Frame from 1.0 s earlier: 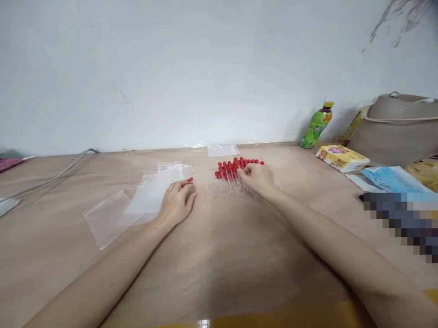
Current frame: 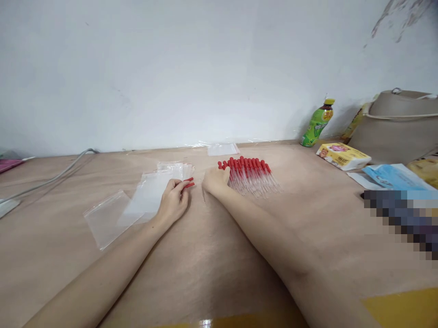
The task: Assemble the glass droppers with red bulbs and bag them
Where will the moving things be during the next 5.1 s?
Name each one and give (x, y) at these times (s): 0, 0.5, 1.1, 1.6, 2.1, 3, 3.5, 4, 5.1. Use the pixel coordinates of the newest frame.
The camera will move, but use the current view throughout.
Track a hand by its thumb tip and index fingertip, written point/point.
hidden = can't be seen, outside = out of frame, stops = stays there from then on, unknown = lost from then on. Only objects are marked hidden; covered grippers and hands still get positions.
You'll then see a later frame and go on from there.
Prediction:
red rubber bulb: (189, 186) (194, 191) (207, 197) (206, 203) (208, 206) (208, 211) (209, 213) (241, 166) hidden
clear glass dropper tube: hidden (224, 189) (222, 196) (221, 203) (221, 206) (222, 210) (220, 212) hidden hidden
red rubber bulb: (189, 179) (189, 179) (189, 179) (189, 179) (189, 179) (189, 179) (189, 179) (189, 179) (196, 197)
left hand: (186, 190)/(192, 182) (196, 192)/(198, 191) (209, 201)/(213, 197) (210, 205)/(213, 205) (209, 206)/(214, 209) (213, 214)/(216, 212) (214, 215)/(218, 213) (189, 189)/(191, 183) (197, 198)/(201, 193)

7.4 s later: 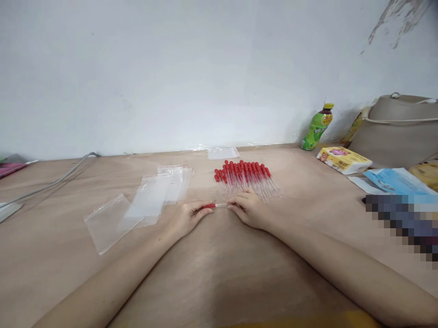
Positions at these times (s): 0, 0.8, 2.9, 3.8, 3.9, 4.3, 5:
clear zip bag: (109, 223) (109, 223) hidden (210, 214) stops
left hand: (211, 209)/(214, 205) (213, 215)/(215, 213) (140, 184)/(138, 175) (214, 245)/(222, 215) (214, 246)/(222, 214) (202, 229)/(208, 206) (199, 228)/(208, 208)
right hand: (230, 206)/(227, 206) (228, 208)/(228, 212) (241, 197)/(247, 203) (237, 228)/(230, 217) (238, 239)/(226, 221) (241, 245)/(225, 224) (234, 158)/(236, 162)

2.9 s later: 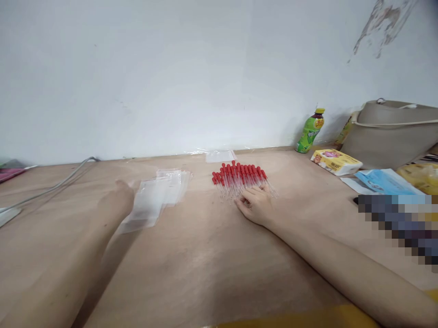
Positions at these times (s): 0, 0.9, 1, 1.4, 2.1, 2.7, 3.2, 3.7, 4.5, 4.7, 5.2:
clear zip bag: hidden (208, 216) (208, 217) (208, 217) (211, 216) (215, 217) (216, 218) (219, 218) stops
glass dropper with red bulb: hidden hidden hidden hidden (236, 169) (252, 186) (232, 216) (222, 217) (221, 226) stops
glass dropper with red bulb: hidden hidden hidden hidden hidden hidden hidden hidden (241, 171) (239, 169) (253, 198)
left hand: (140, 187)/(138, 178) (212, 246)/(220, 217) (212, 247)/(219, 216) (200, 230)/(206, 208) (198, 230)/(206, 210) (203, 233)/(208, 208) (207, 232)/(209, 209) (212, 232)/(215, 211) (205, 232)/(215, 219) stops
right hand: (238, 198)/(244, 204) (234, 228)/(227, 219) (235, 239)/(224, 222) (238, 245)/(222, 225) (231, 161)/(233, 165) (262, 171)/(261, 175) (244, 214)/(240, 212) (237, 212)/(234, 210) (237, 163)/(239, 164) (237, 159)/(238, 163) (261, 180)/(262, 188)

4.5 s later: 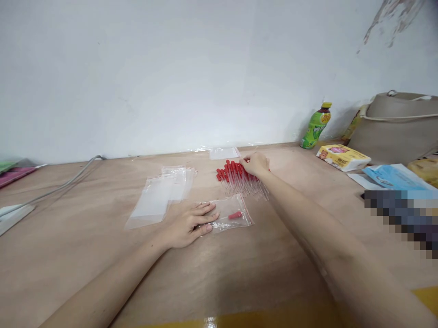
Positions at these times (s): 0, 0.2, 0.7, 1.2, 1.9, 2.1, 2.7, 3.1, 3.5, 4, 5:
glass dropper with red bulb: (245, 168) (243, 165) (259, 194) (247, 203) (226, 221) stops
glass dropper with red bulb: hidden hidden hidden hidden hidden hidden (248, 166) (265, 186) (243, 207) (230, 217) (226, 218)
right hand: (241, 160)/(242, 161) (241, 156)/(242, 159) (266, 177)/(267, 184) (258, 193)/(259, 195) (247, 209)/(240, 208) (254, 181)/(251, 181) (244, 159)/(244, 159) (272, 169)/(273, 173) (252, 201)/(254, 202) (247, 216)/(243, 208) (232, 161)/(236, 161)

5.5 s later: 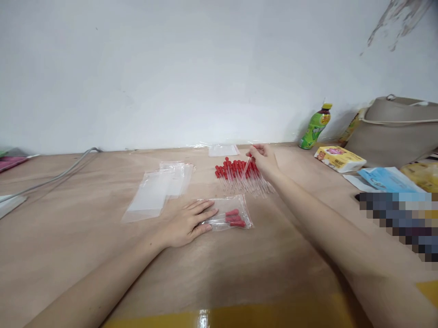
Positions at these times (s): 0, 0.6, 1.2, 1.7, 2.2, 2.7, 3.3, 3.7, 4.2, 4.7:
glass dropper with red bulb: (247, 163) (245, 200) (227, 209) stops
glass dropper with red bulb: hidden hidden hidden (234, 167) (238, 160) (259, 190) (229, 207) (227, 207) (223, 209) (223, 209)
right hand: (250, 147)/(252, 149) (254, 191)/(256, 192) (244, 205)/(241, 206) (231, 161)/(231, 159) (238, 146)/(238, 149) (268, 178)/(273, 180) (241, 202)/(238, 201) (240, 202)/(240, 204) (245, 222)/(237, 209) (244, 212)/(245, 200)

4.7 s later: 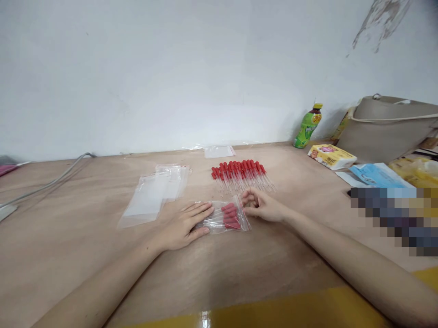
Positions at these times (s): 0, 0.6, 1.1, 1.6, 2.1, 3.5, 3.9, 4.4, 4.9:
clear zip bag: (217, 215) (211, 216) (203, 201) (190, 179) stops
clear zip bag: (142, 201) (142, 201) (142, 201) (141, 194) (142, 190) (216, 221) (219, 220) (229, 216) (226, 217)
glass dropper with red bulb: (223, 225) (205, 222) hidden hidden hidden hidden hidden hidden hidden
glass dropper with red bulb: (222, 221) (207, 218) hidden hidden hidden hidden hidden hidden hidden
glass dropper with red bulb: (222, 217) (209, 215) hidden hidden hidden hidden hidden hidden hidden
glass dropper with red bulb: (222, 213) (212, 212) hidden hidden hidden hidden hidden hidden hidden
glass dropper with red bulb: hidden hidden hidden hidden hidden (252, 176) (250, 198) (238, 214) (233, 221)
right hand: (241, 212)/(242, 201) (235, 216)/(242, 221) (248, 210)/(247, 213) (247, 210)/(245, 211) (247, 210)/(245, 212) (253, 161)/(253, 165) (258, 184)/(258, 189) (249, 217)/(249, 213) (245, 223)/(243, 222)

